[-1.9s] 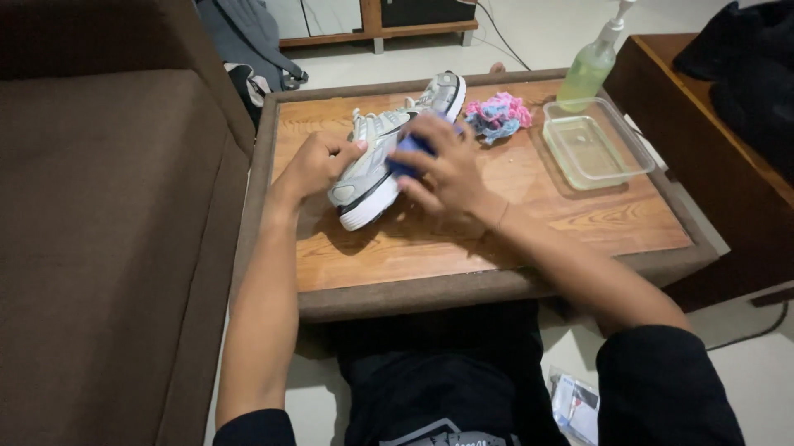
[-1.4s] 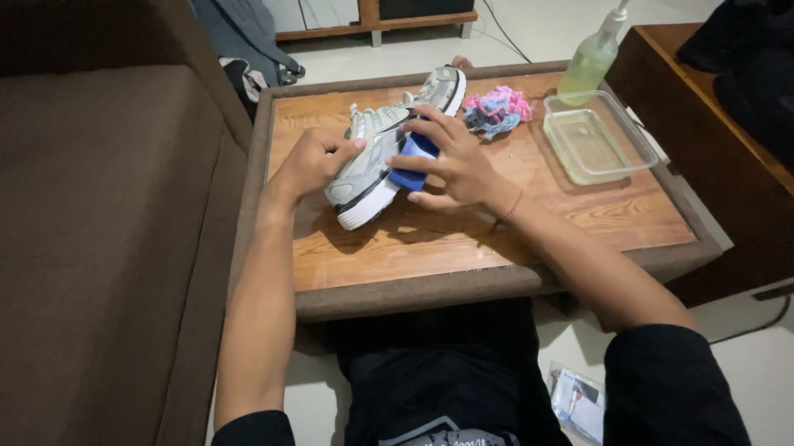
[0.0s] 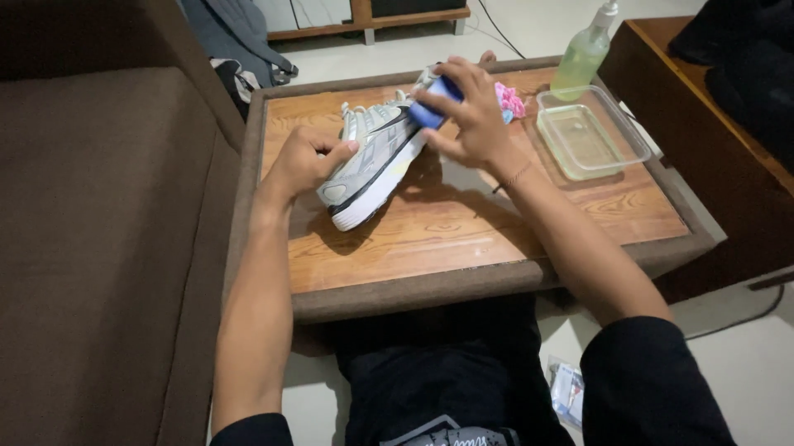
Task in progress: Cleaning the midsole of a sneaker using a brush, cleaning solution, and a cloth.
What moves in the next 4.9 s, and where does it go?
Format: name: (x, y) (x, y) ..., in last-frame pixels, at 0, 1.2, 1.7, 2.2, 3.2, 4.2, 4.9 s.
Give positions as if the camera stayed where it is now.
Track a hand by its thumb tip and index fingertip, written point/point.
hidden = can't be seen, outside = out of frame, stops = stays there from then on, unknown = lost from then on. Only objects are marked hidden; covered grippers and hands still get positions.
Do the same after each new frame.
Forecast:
blue brush: (435, 104) (427, 135) (439, 100) (422, 142) (577, 108) (586, 83) (454, 106)
right hand: (420, 130)/(416, 93) (420, 169)/(402, 132) (424, 122)/(425, 87) (423, 168)/(401, 133) (567, 120)/(580, 94) (575, 93)/(596, 67) (440, 118)/(438, 93)

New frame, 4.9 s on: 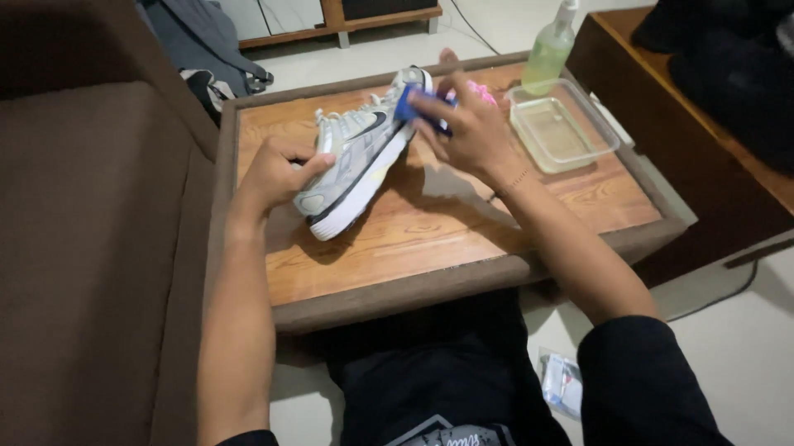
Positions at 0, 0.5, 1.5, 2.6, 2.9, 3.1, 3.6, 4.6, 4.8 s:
blue brush: (424, 110) (431, 106) (438, 82) (389, 161) (414, 126) (363, 195) (359, 202) (349, 207) (378, 162)
left hand: (334, 156)/(292, 177) (335, 158)/(288, 175) (336, 163)/(292, 179) (329, 162)/(300, 185) (333, 162)/(304, 184) (332, 163)/(301, 186) (335, 161)/(302, 185) (343, 161)/(305, 187) (331, 156)/(298, 181)
right hand: (412, 122)/(408, 98) (420, 117)/(416, 101) (432, 96)/(421, 75) (386, 177)/(371, 158) (401, 141)/(394, 120) (361, 215)/(344, 192) (361, 221)/(344, 206) (353, 226)/(329, 215) (380, 181)/(361, 162)

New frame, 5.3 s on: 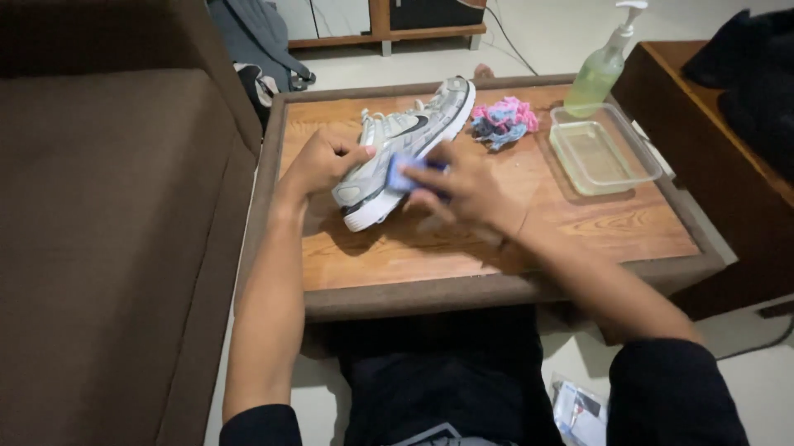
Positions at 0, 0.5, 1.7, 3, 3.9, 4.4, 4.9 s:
blue brush: (416, 176) (407, 181) (438, 156) (471, 124) (530, 170) stops
pink and blue cloth: (504, 123) (504, 123) (504, 123) (504, 123) (504, 123) (491, 125) (492, 83)
right hand: (412, 194)/(404, 174) (408, 202)/(397, 182) (433, 173)/(423, 153) (460, 140)/(453, 113) (504, 141)/(526, 118) (487, 147)/(479, 131) (472, 97)/(467, 86)

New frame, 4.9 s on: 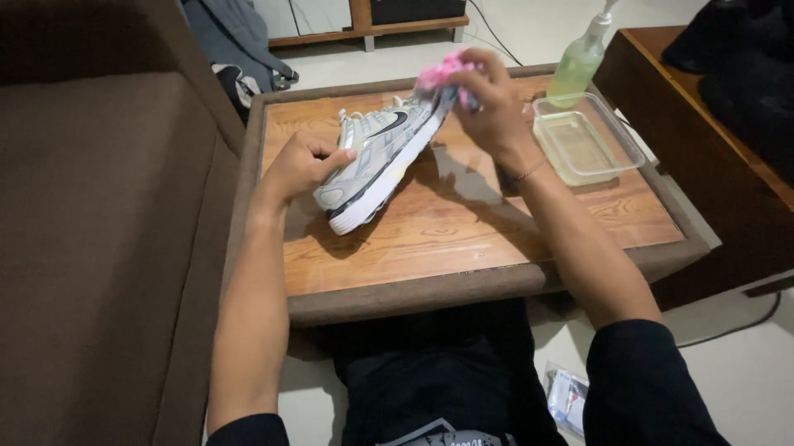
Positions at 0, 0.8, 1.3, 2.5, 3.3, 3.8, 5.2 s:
pink and blue cloth: (449, 81) (375, 199) (293, 208) (356, 187) (359, 196) (377, 148) (391, 176)
right hand: (452, 90)/(446, 79) (388, 221)/(394, 222) (480, 148)/(471, 152) (372, 213)/(373, 204) (365, 228)/(351, 218) (391, 160)/(383, 150) (371, 210)/(395, 192)

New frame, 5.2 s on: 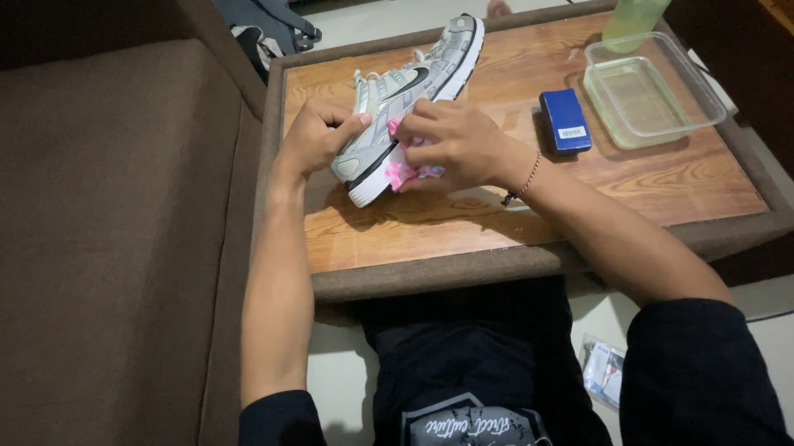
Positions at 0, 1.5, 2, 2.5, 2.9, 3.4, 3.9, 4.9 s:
pink and blue cloth: (407, 159) (437, 121) (442, 114) (384, 174) (423, 119) (375, 177) (359, 170) (427, 123)
right hand: (394, 185)/(421, 165) (411, 137)/(440, 132) (416, 132)/(451, 122) (401, 198)/(395, 188) (429, 139)/(434, 132) (393, 210)/(379, 192) (386, 200)/(378, 187) (421, 133)/(422, 131)

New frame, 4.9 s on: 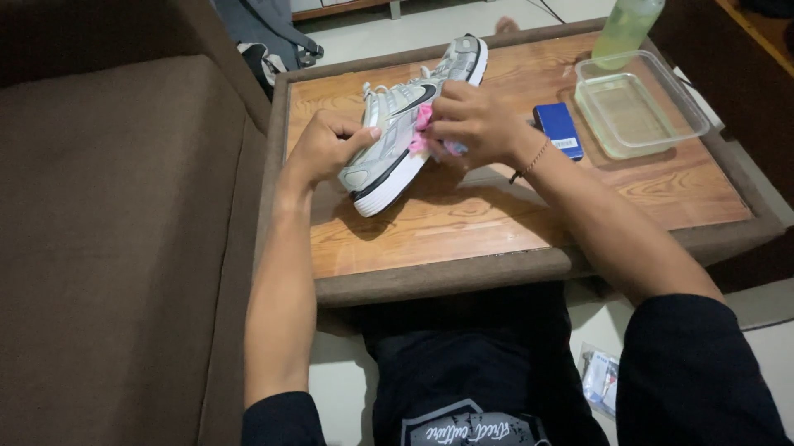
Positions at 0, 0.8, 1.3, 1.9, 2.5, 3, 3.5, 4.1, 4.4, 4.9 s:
pink and blue cloth: (429, 131) (524, 34) (460, 89) (412, 187) (447, 75) (485, 94) (481, 97) (480, 101) (499, 64) (488, 90)
right hand: (424, 141)/(424, 140) (522, 21)/(529, 38) (451, 92)/(463, 102) (399, 200)/(407, 198) (434, 103)/(440, 80) (467, 106)/(473, 106) (455, 103)/(473, 103) (461, 111)/(462, 112) (481, 54)/(486, 70) (464, 101)/(472, 104)

